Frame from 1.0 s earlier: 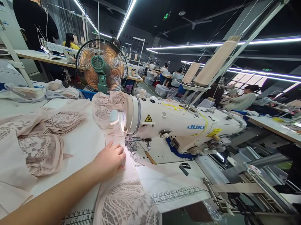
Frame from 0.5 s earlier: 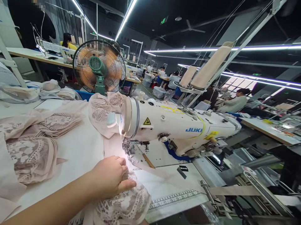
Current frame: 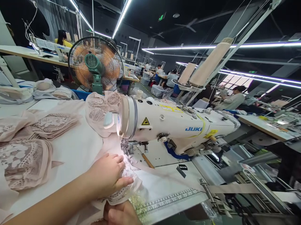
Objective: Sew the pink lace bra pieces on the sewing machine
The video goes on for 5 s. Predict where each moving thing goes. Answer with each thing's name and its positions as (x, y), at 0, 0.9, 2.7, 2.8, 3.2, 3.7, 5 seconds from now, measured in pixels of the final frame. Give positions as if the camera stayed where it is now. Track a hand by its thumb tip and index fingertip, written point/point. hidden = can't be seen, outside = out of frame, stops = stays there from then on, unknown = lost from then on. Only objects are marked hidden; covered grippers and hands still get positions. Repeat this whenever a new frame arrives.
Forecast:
pink lace bra piece: (115, 191) (108, 185) (100, 192) (101, 191) (100, 188) (98, 178) (94, 180)
left hand: (131, 177)/(123, 169) (124, 176)/(122, 159) (120, 180)/(121, 183) (119, 177)/(118, 183) (118, 165)/(122, 166) (114, 155)/(119, 156) (118, 148)/(108, 154)
right hand: outside/(91, 195) (100, 206)/(103, 189) (131, 181)/(130, 186) (132, 180)/(130, 184) (128, 178)/(128, 177) (126, 177)/(126, 175) (107, 210)/(110, 172)

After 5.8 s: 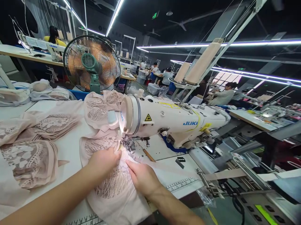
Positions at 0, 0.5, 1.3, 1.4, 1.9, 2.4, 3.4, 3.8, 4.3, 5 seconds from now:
pink lace bra piece: (114, 178) (116, 175) (116, 173) (116, 172) (118, 168) (115, 158) (112, 151) (113, 147) (110, 142) (106, 134)
left hand: (106, 164)/(116, 154) (111, 156)/(118, 150) (111, 153)/(118, 149) (112, 151)/(117, 149) (111, 187)/(111, 149) (105, 165)/(105, 140) (104, 143)/(102, 129) (105, 135)/(101, 129) (125, 192)/(130, 169) (120, 171)/(125, 158)
right hand: (130, 170)/(125, 162) (133, 163)/(126, 157) (133, 166)/(130, 163) (134, 170)/(132, 171) (133, 174)/(132, 175) (129, 165)/(127, 159) (129, 166)/(126, 155) (128, 165)/(127, 158) (143, 189)/(138, 186) (136, 176)/(129, 168)

